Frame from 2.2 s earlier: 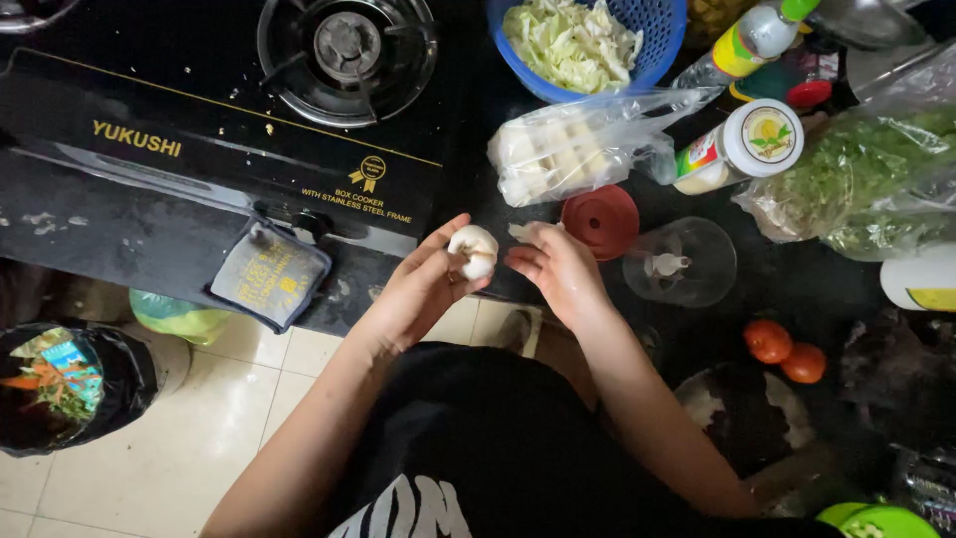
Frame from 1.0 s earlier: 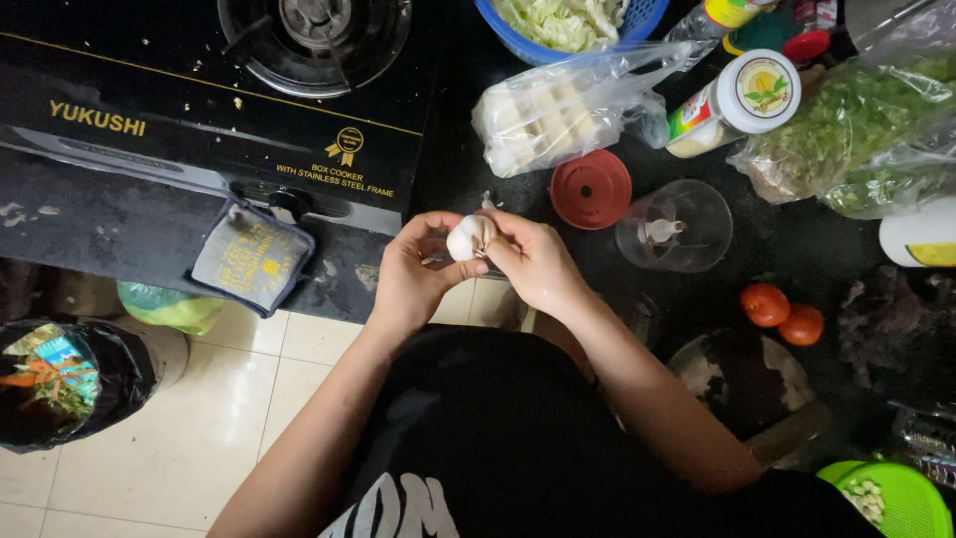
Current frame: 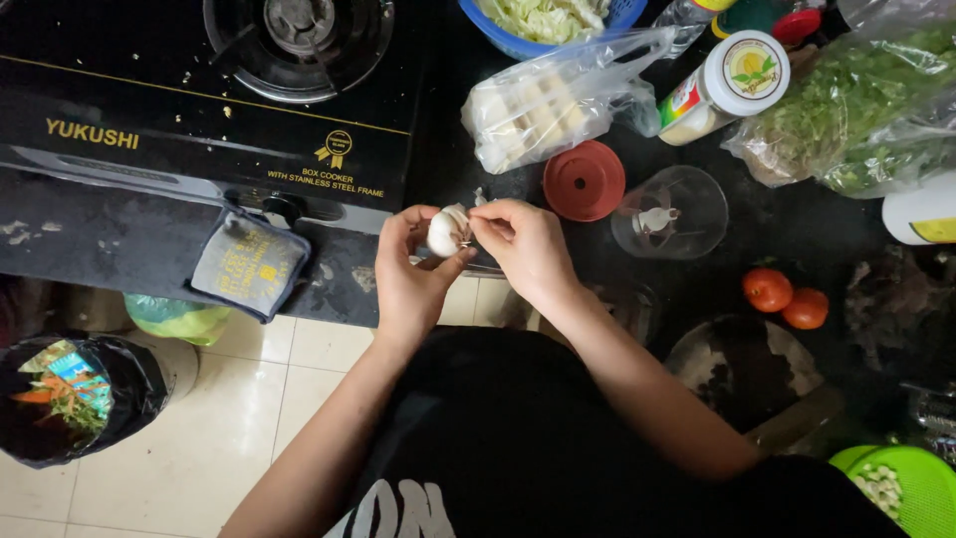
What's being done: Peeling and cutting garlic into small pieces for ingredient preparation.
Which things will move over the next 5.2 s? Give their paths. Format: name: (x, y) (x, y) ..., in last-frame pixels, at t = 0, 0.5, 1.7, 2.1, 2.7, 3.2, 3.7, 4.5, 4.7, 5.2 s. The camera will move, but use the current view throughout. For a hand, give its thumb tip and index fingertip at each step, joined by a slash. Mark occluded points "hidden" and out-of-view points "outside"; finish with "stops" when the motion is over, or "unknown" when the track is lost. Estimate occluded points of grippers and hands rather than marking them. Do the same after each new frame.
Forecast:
garlic bulb: (448, 232) (459, 235) (458, 230) (455, 230) (459, 223) (460, 227) (459, 231) (466, 241) (470, 257) (471, 257)
left hand: (472, 253)/(436, 215) (473, 257)/(449, 219) (471, 253)/(453, 215) (471, 253)/(443, 218) (453, 239)/(450, 208) (437, 236)/(457, 212) (438, 241)/(443, 210) (466, 248)/(461, 214) (472, 252)/(473, 231) (481, 257)/(477, 238)
right hand: (474, 223)/(477, 212) (483, 223)/(477, 223) (477, 237)/(468, 205) (480, 231)/(471, 226) (490, 223)/(490, 222) (525, 208)/(525, 209) (526, 213)/(525, 204) (481, 260)/(472, 218) (483, 265)/(478, 237) (480, 271)/(486, 235)

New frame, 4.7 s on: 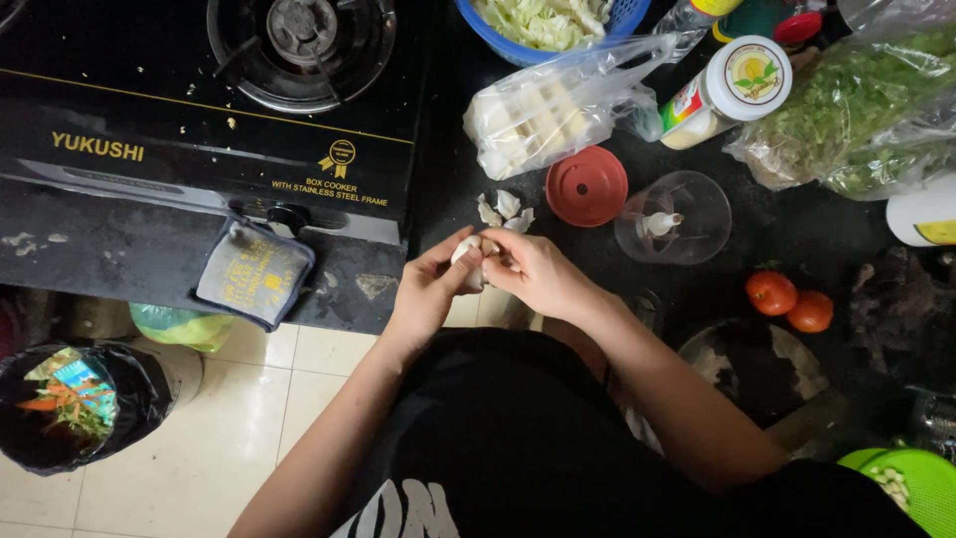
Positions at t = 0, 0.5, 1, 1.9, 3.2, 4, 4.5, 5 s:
garlic bulb: (471, 259) (472, 259) (469, 263) (460, 237) (469, 232) (463, 233) (467, 239) (474, 258)
left hand: (473, 254)/(474, 233) (482, 258)/(478, 240) (455, 246)/(472, 228) (445, 243)/(453, 221) (462, 238)/(465, 218) (456, 246)/(464, 224) (464, 249)/(468, 228) (470, 254)/(485, 250)
right hand: (484, 267)/(478, 239) (481, 273)/(486, 237) (503, 246)/(485, 235) (503, 227)/(493, 216) (493, 236)/(494, 239) (512, 218)/(529, 222) (483, 247)/(478, 208) (497, 254)/(494, 240)

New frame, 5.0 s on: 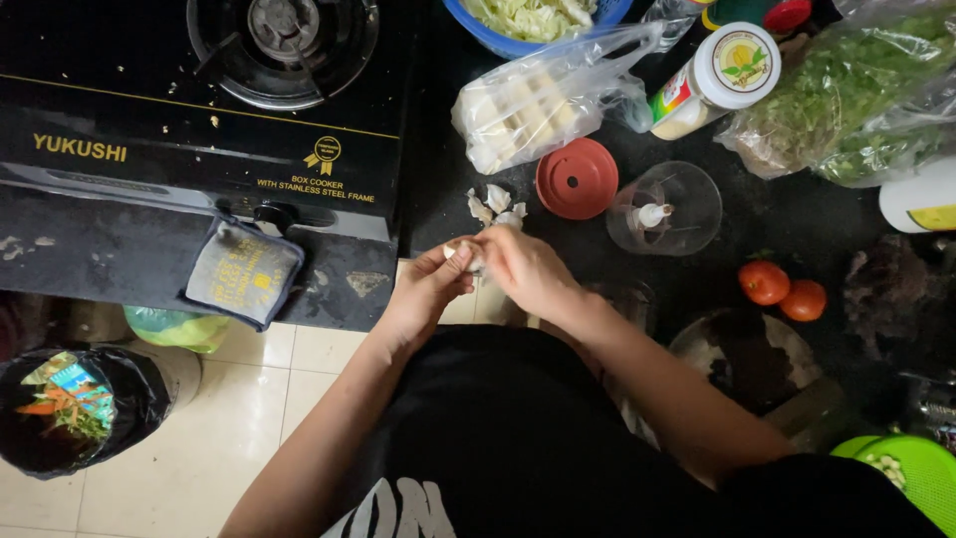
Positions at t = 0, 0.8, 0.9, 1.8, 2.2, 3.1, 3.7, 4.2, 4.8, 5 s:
garlic bulb: (466, 256) (457, 253) (449, 255) (463, 260) (463, 262) (453, 266) (456, 251) (467, 257) (482, 266) (477, 253)
separated garlic cloves: hidden (514, 274) (520, 270) hidden hidden hidden hidden (509, 296) (493, 298) (521, 293)
left hand: (462, 252)/(477, 247) (436, 246)/(458, 225) (431, 247)/(453, 221) (481, 260)/(465, 243) (479, 259)/(461, 242) (472, 285)/(462, 235) (476, 265)/(468, 227) (477, 273)/(489, 241) (492, 276)/(496, 247) (494, 267)/(492, 237)
right hand: (489, 251)/(485, 236) (504, 232)/(484, 231) (513, 235)/(495, 234) (476, 243)/(478, 250) (479, 245)/(473, 249) (481, 274)/(479, 260) (483, 251)/(487, 245) (483, 260)/(475, 262) (491, 260)/(479, 267) (508, 246)/(485, 263)

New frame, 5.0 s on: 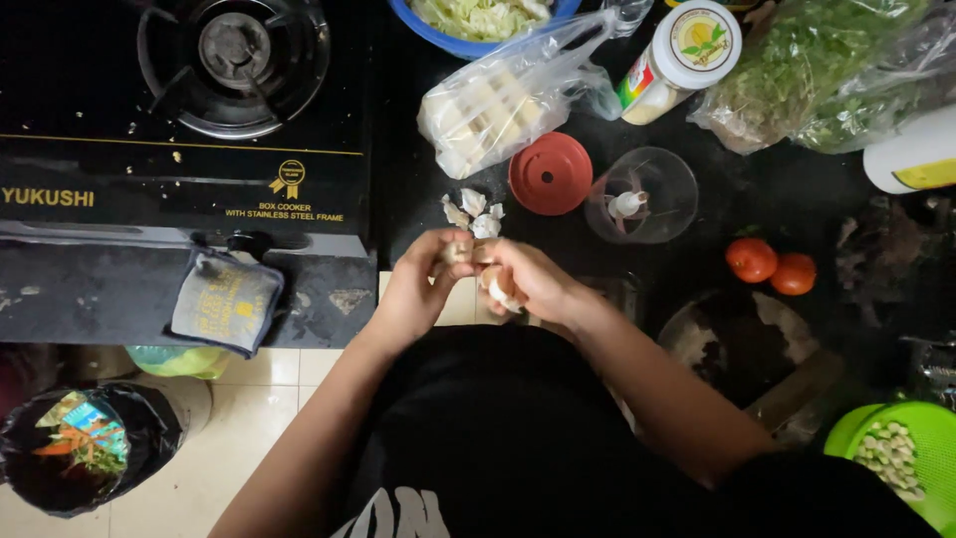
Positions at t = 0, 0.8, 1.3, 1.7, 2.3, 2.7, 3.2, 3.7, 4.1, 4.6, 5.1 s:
garlic bulb: (456, 254) (450, 234) (454, 242) (476, 214) (491, 203) stops
separated garlic cloves: (503, 290) (531, 267) (536, 257) (567, 275) (531, 244) (463, 239) (504, 253) (585, 285) (598, 289) (623, 237) hidden
green colander with sliced lemongrass: (899, 459) (899, 459) (899, 459) (899, 459) (899, 459) (899, 459) (899, 459) (899, 459) outside outside (857, 426)
clear chopper bowl with blade: (641, 196) (641, 196) (641, 196) (641, 196) (641, 196) (641, 196) (641, 196) (641, 196) (641, 196) (660, 212) (718, 209)
left hand: (471, 267)/(466, 238) (446, 236)/(441, 210) (449, 230)/(458, 232) (479, 208)/(465, 204) (477, 231)/(470, 220) (436, 214)/(469, 213) (515, 246)/(518, 225) (596, 275)/(597, 262) (609, 279)/(610, 265) (640, 233)/(636, 221) (592, 220)/(584, 224)
right hand: (486, 244)/(464, 264) (528, 217)/(517, 232) (551, 227)/(524, 219) (575, 255)/(563, 247) (546, 235)/(541, 216) (488, 240)/(473, 203) (560, 270)/(560, 229) (679, 376)/(701, 340) (900, 523)/outside outside (867, 485)/(863, 469)

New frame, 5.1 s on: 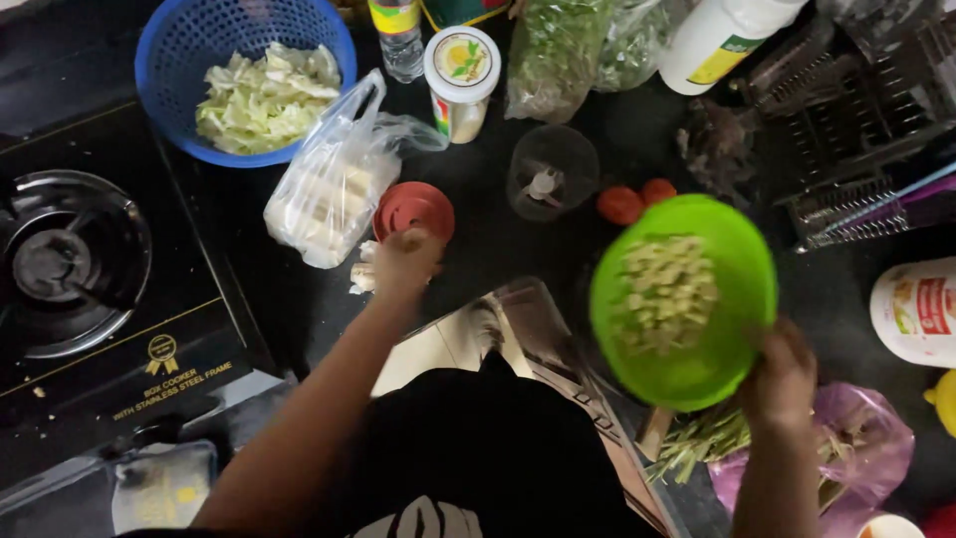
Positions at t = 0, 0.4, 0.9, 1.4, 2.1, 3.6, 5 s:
garlic bulb: (363, 276) (363, 276) (363, 276) (363, 276) (363, 276) (460, 189) (449, 195)
separated garlic cloves: hidden hidden hidden hidden (215, 458) (286, 334) (551, 218)
green colander with sliced lemongrass: (683, 302) (597, 285) (631, 282) (491, 308) (334, 389) (395, 275) (384, 280)
round red lid: (414, 217) (410, 219) (453, 163) (450, 55) (462, 54) stops
large knife with wooden handle: (656, 429) (656, 429) (656, 429) (656, 429) (656, 429) (656, 429) (785, 340)
left hand: (438, 244)/(437, 249) (428, 246)/(421, 250) (468, 209)/(449, 204) (444, 94)/(437, 88) (219, 445)/(204, 430) (312, 323)/(313, 331) (550, 228)/(555, 219)
right hand: (758, 331)/(750, 320) (674, 296)/(667, 292) (702, 310)/(694, 309) (573, 304)/(568, 301) (374, 333)/(373, 327) (441, 185)/(433, 174) (718, 366)/(755, 360)

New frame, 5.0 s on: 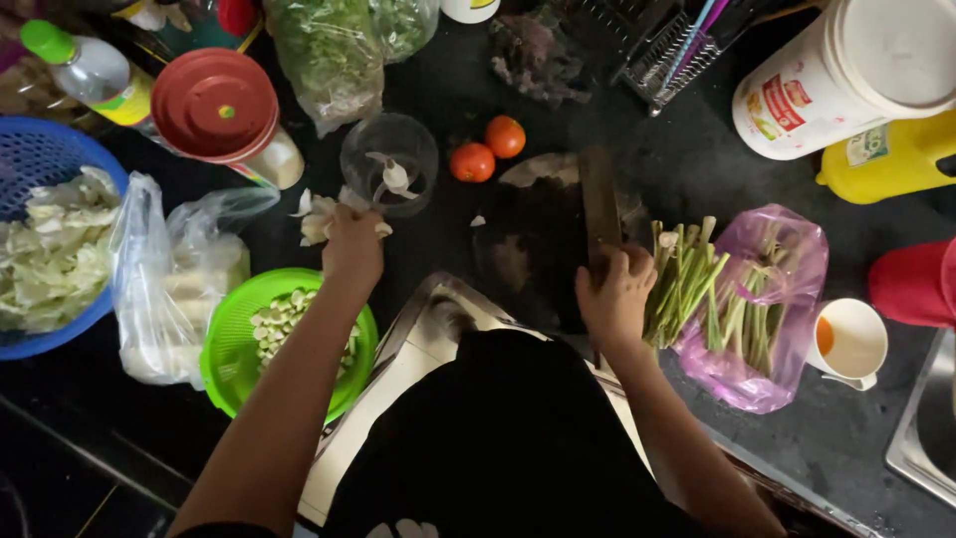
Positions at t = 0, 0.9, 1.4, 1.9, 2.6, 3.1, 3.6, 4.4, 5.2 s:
separated garlic cloves: (373, 229) (301, 317) (306, 334) hidden hidden (361, 305) hidden hidden hidden
green colander with sliced lemongrass: (287, 347) (287, 347) (287, 347) (287, 347) (287, 347) (287, 347) (287, 347) (294, 373) (268, 300)
large knife with wooden handle: (602, 224) (401, 191) (283, 253) (296, 295) (328, 267) (397, 210) (405, 207) (303, 232) (479, 271)
left hand: (379, 238)/(379, 227) (289, 323)/(301, 298) (291, 341)/(309, 329) (347, 340)/(358, 347) (363, 325)/(372, 329) (353, 297)/(372, 295) (336, 266)/(313, 254) (261, 465)/(245, 470) (241, 413)/(199, 382)
right hand: (581, 270)/(603, 248) (434, 258)/(440, 244) (310, 335)/(312, 309) (339, 349)/(331, 323) (357, 323)/(368, 308) (392, 275)/(382, 247) (393, 278)/(387, 245) (317, 279)/(316, 253) (503, 292)/(486, 250)

